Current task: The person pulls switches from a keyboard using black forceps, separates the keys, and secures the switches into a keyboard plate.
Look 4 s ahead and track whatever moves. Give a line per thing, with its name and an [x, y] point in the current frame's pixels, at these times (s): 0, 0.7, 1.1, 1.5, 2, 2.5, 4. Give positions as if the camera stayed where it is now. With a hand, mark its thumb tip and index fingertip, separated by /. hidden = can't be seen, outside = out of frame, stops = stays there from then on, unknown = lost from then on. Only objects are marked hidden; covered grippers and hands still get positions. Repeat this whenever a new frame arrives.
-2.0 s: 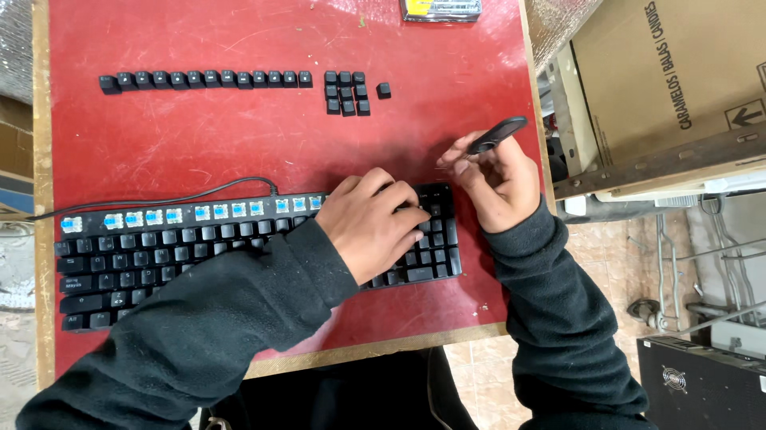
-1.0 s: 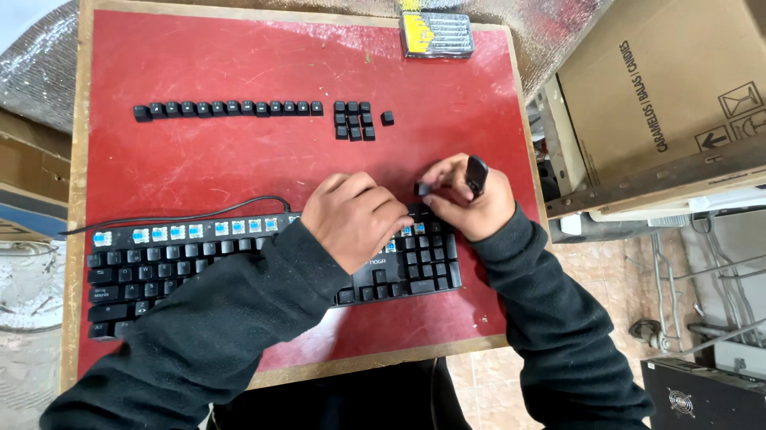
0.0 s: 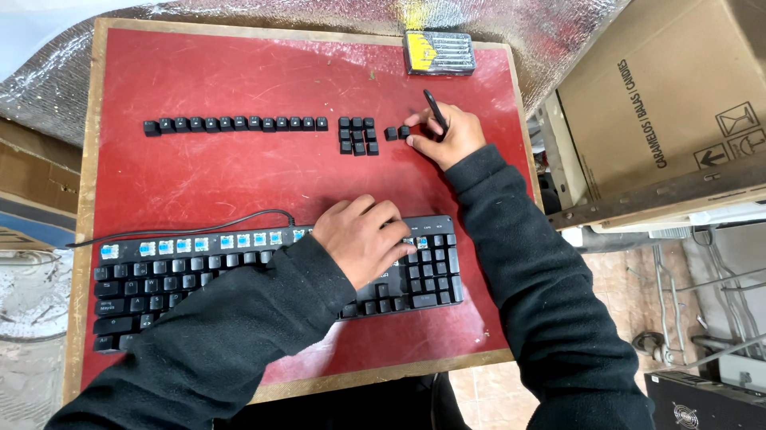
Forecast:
black wire keycap puller: [436, 113] [496, 209] [477, 232] [468, 236] [515, 222] [490, 225] [467, 245]
blue and white keyboard switch: hidden hidden hidden hidden [447, 242] [412, 240] hidden
left hand: [410, 244]/[399, 235] [406, 238]/[398, 236] [408, 239]/[398, 235] [407, 237]/[398, 235] [409, 237]/[397, 233] [425, 253]/[418, 233] [425, 269]/[408, 262]
right hand: [406, 142]/[431, 135] [466, 219]/[464, 201] [455, 238]/[449, 234] [446, 241]/[438, 242] [483, 230]/[470, 235] [455, 234]/[447, 235] [429, 268]/[482, 268]

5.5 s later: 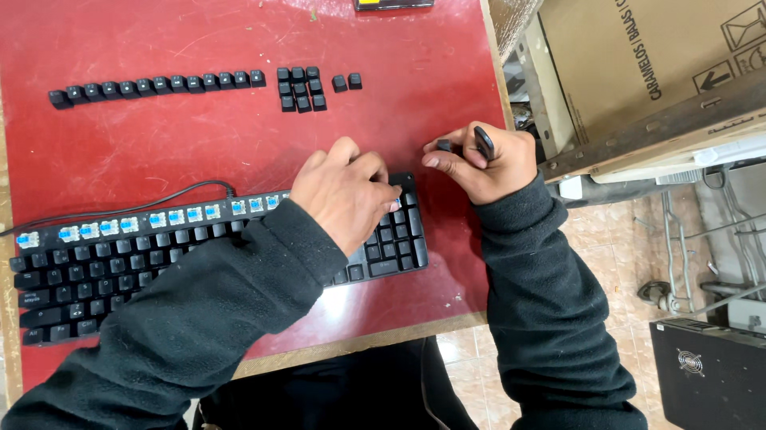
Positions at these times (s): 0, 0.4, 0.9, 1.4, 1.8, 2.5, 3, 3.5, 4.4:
black wire keycap puller: [482, 143] [481, 144] [480, 142] [480, 140] [480, 141] [480, 141] [481, 142] [479, 142] [459, 178]
black keycap: [444, 146] [444, 144] [442, 144] [443, 143] [443, 142] [443, 141] [445, 142] [443, 144] [385, 186]
left hand: [393, 204]/[389, 205] [391, 209]/[388, 209] [385, 207]/[382, 215] [384, 210]/[387, 212] [386, 210]/[384, 213] [383, 211]/[383, 218] [388, 215]/[391, 213] [387, 180]/[399, 163] [386, 195]/[372, 179]
right hand: [417, 152]/[478, 173] [416, 153]/[474, 171] [415, 153]/[473, 171] [416, 150]/[475, 170] [416, 151]/[476, 171] [417, 151]/[476, 170] [418, 150]/[477, 170] [421, 149]/[478, 170] [382, 199]/[446, 202]

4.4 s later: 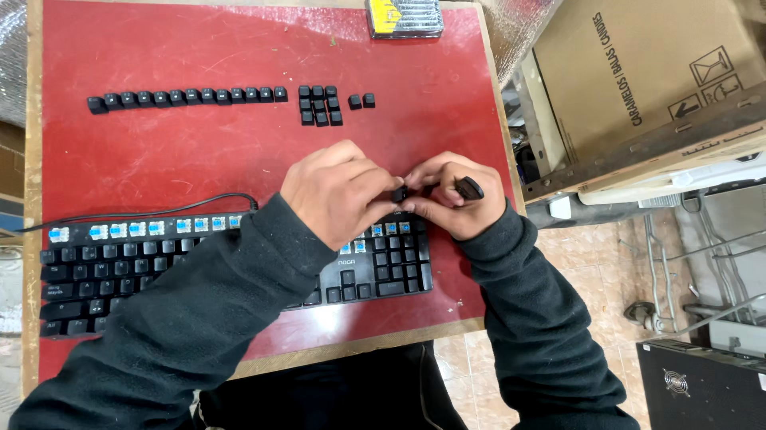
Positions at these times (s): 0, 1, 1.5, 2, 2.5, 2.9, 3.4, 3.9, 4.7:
black wire keycap puller: [467, 189] [410, 91] [452, 83] [471, 171] [435, 205] [446, 185] [449, 181] [470, 166] [451, 188]
black keycap: [400, 193] [382, 98] stops
black keycap: [419, 226] [419, 226] [419, 226] [419, 226] [419, 226] [413, 207] [411, 204] [416, 192] [390, 201]
left hand: [398, 202]/[387, 187] [355, 255]/[373, 214] [353, 244]/[369, 202] [352, 237]/[367, 197] [351, 241]/[370, 199] [350, 240]/[367, 199] [349, 238]/[365, 197] [357, 243]/[367, 192] [390, 202]/[396, 177]
right hand: [396, 206]/[454, 210] [385, 110]/[402, 107] [434, 79]/[424, 99] [441, 187]/[443, 175] [417, 206]/[410, 207] [425, 194]/[418, 199] [424, 192]/[419, 195] [448, 175]/[438, 176] [416, 194]/[409, 196]

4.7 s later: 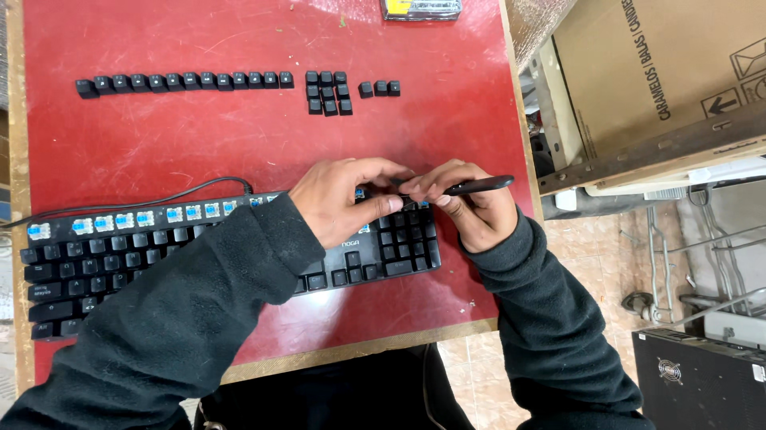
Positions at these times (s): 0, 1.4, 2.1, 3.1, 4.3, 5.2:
black wire keycap puller: [472, 186] [434, 87] [483, 82] [399, 218] [468, 187] [512, 174]
black keycap: [405, 198] [410, 86] stops
black keycap: [384, 222] [384, 222] [384, 222] hidden [392, 187] [383, 170]
blue and white keyboard switch: hidden hidden hidden hidden [380, 186] [374, 172]
left hand: [404, 200]/[410, 172] [381, 215]/[379, 198] [361, 212]/[377, 199] [369, 217]/[368, 206] [394, 198]/[385, 176] [381, 180]/[375, 163]
right hand: [434, 192]/[426, 194] [414, 97]/[432, 89] [457, 82]/[458, 68] [391, 219]/[380, 216] [419, 190]/[415, 189] [463, 170]/[468, 176]

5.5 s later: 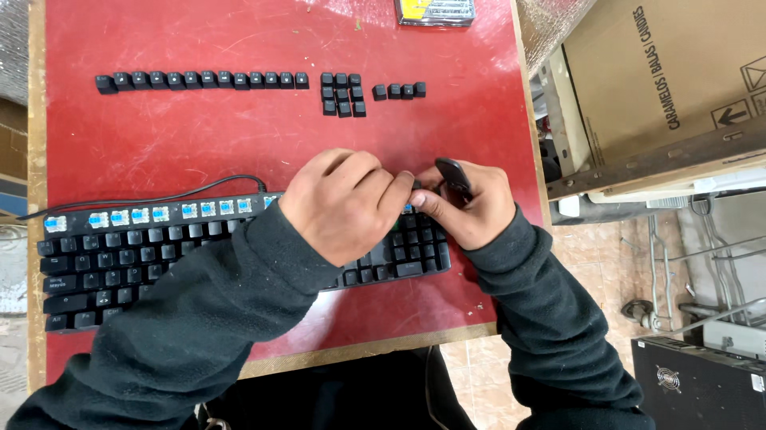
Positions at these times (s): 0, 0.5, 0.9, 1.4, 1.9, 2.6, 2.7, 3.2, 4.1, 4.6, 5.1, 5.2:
black wire keycap puller: [454, 178] [467, 158] [500, 144] [493, 144] [487, 145] [485, 144] [484, 145] [466, 150] [449, 174] [410, 105] [435, 108] [455, 119]
black keycap: [415, 185] [430, 193] [454, 159] [451, 162] [449, 161] [446, 159] [444, 160] [433, 171] [406, 176] [387, 108] stops
blue and white keyboard switch: [392, 187] [397, 207] [400, 222] [396, 228] stops
left hand: [396, 192]/[404, 180] [392, 187]/[395, 178] [398, 219]/[390, 215] [400, 224]/[384, 222] [393, 226]/[382, 229] [390, 231]/[382, 233] [384, 235]/[379, 235] [387, 222]/[385, 220] [378, 201]/[377, 183] [353, 223]/[369, 191] stops
right hand: [403, 195]/[413, 186] [421, 192]/[426, 189] [438, 166]/[445, 148] [435, 171]/[448, 151] [434, 169]/[445, 151] [433, 170]/[444, 147] [432, 171]/[443, 148] [411, 188]/[425, 155] [408, 181]/[412, 165] [394, 117]/[397, 97] [426, 124]/[435, 94] [444, 135]/[455, 110]

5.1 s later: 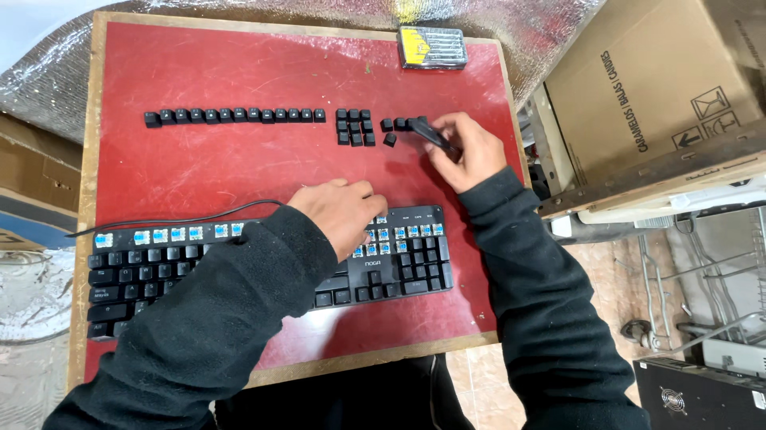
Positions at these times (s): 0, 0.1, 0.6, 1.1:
black wire keycap puller: [434, 137] [452, 147] [457, 181] [443, 202]
left hand: [363, 240]/[378, 210] [363, 240]/[378, 208] [345, 303]/[349, 279] outside
right hand: [426, 152]/[434, 126] [442, 161]/[452, 139] [457, 193]/[459, 166] outside/[438, 414]

